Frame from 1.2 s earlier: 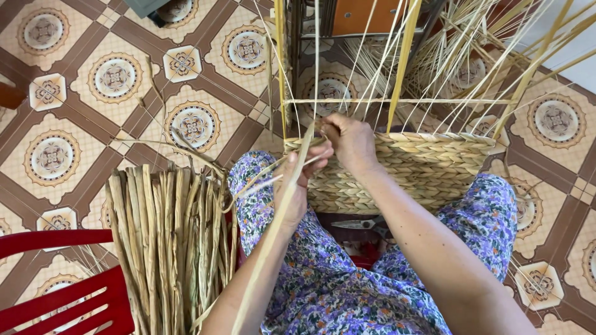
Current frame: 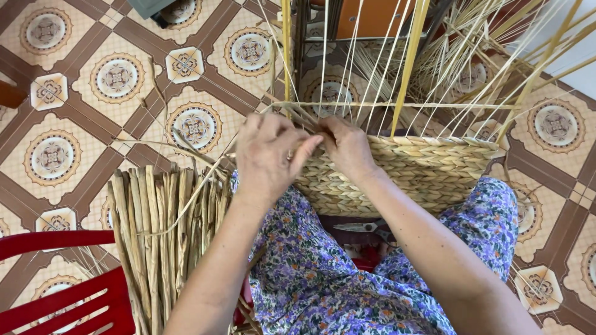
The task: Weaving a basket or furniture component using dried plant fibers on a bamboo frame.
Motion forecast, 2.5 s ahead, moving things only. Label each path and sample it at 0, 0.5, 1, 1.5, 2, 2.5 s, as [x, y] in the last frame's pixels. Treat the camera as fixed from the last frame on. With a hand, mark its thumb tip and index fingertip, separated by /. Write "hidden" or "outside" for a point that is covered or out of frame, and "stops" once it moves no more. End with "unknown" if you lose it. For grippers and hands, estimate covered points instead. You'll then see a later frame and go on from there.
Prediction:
long flat dried fiber strand: [216, 166] [234, 181] [231, 153] [225, 189] [220, 58] [195, 151]
thin white reed stake: hidden [256, 111] [351, 70] [332, 62] [343, 59] [343, 59]
left hand: [316, 141]/[306, 130] [305, 124]/[315, 129] [289, 142]/[286, 134] [285, 156]/[298, 137] [301, 133]/[301, 129] [300, 140]/[284, 113]
right hand: [317, 134]/[320, 132] [326, 130]/[323, 128] [317, 129]/[318, 127] [328, 123]/[325, 122] [313, 133]/[313, 131] [311, 137]/[302, 135]

